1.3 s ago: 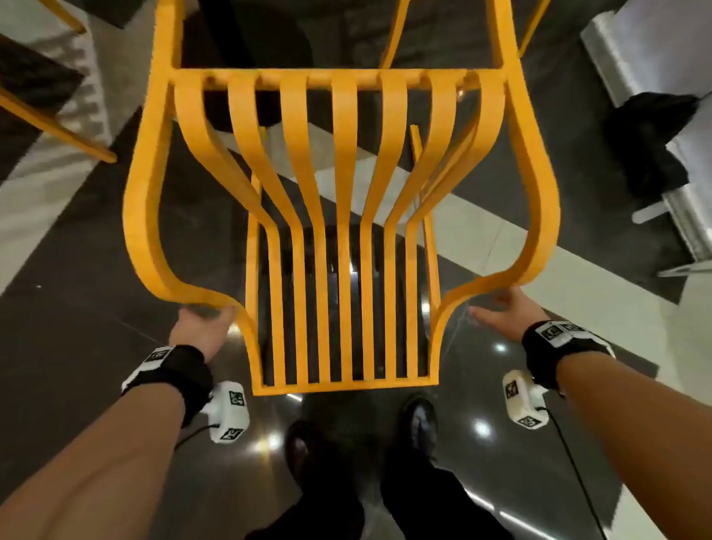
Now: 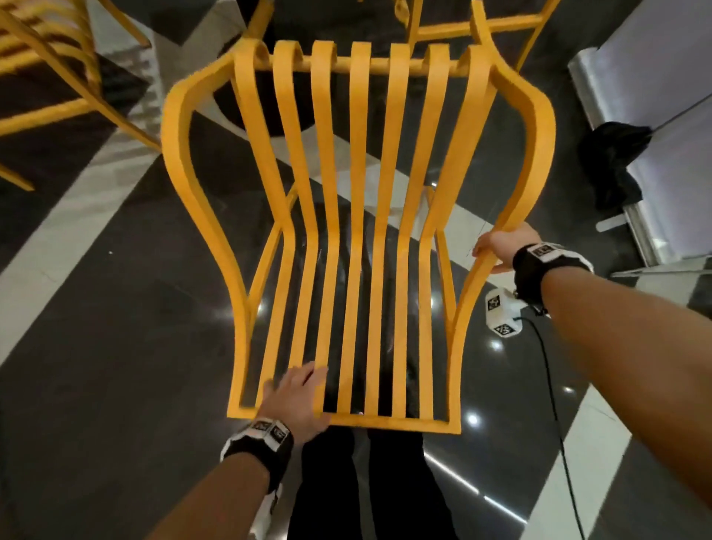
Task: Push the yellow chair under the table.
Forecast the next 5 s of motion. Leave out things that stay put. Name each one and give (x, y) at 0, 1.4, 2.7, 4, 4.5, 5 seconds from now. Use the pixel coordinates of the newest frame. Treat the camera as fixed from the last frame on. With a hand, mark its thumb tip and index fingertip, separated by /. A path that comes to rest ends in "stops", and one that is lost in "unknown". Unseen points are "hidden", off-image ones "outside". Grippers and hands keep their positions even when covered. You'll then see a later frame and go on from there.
yellow slatted armchair: (357, 234) (367, 197) (303, 205) (250, 132) (245, 92) (243, 88)
left hand: (331, 413)/(326, 361) (317, 384)/(345, 315) (172, 369)/(225, 293) (63, 153)/(79, 135) (51, 82)/(72, 75) (62, 82)/(50, 32)
right hand: (474, 251)/(485, 242) (515, 371)/(480, 329) (470, 299)/(429, 278) (366, 98)/(366, 93) (349, 44)/(351, 44) (359, 37)/(349, 6)

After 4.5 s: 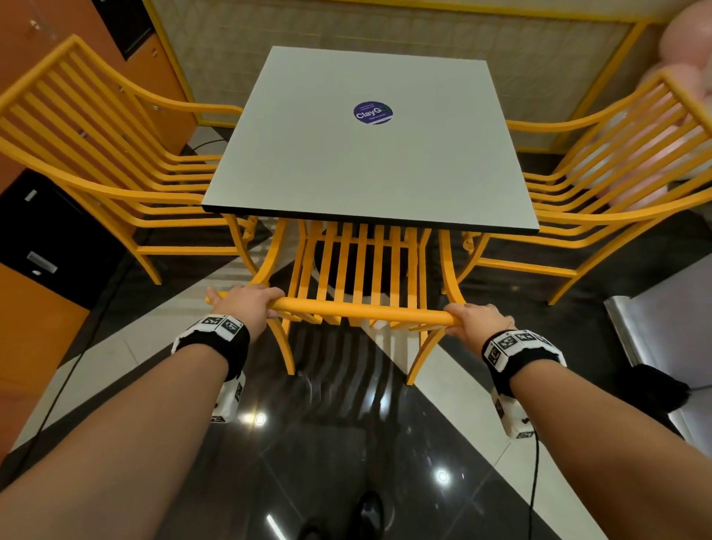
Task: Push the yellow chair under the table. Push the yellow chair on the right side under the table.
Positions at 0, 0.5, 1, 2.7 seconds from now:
left hand: (274, 310)/(283, 304) (278, 310)/(282, 281) unknown
right hand: (446, 327)/(447, 323) (455, 331)/(451, 307) unknown

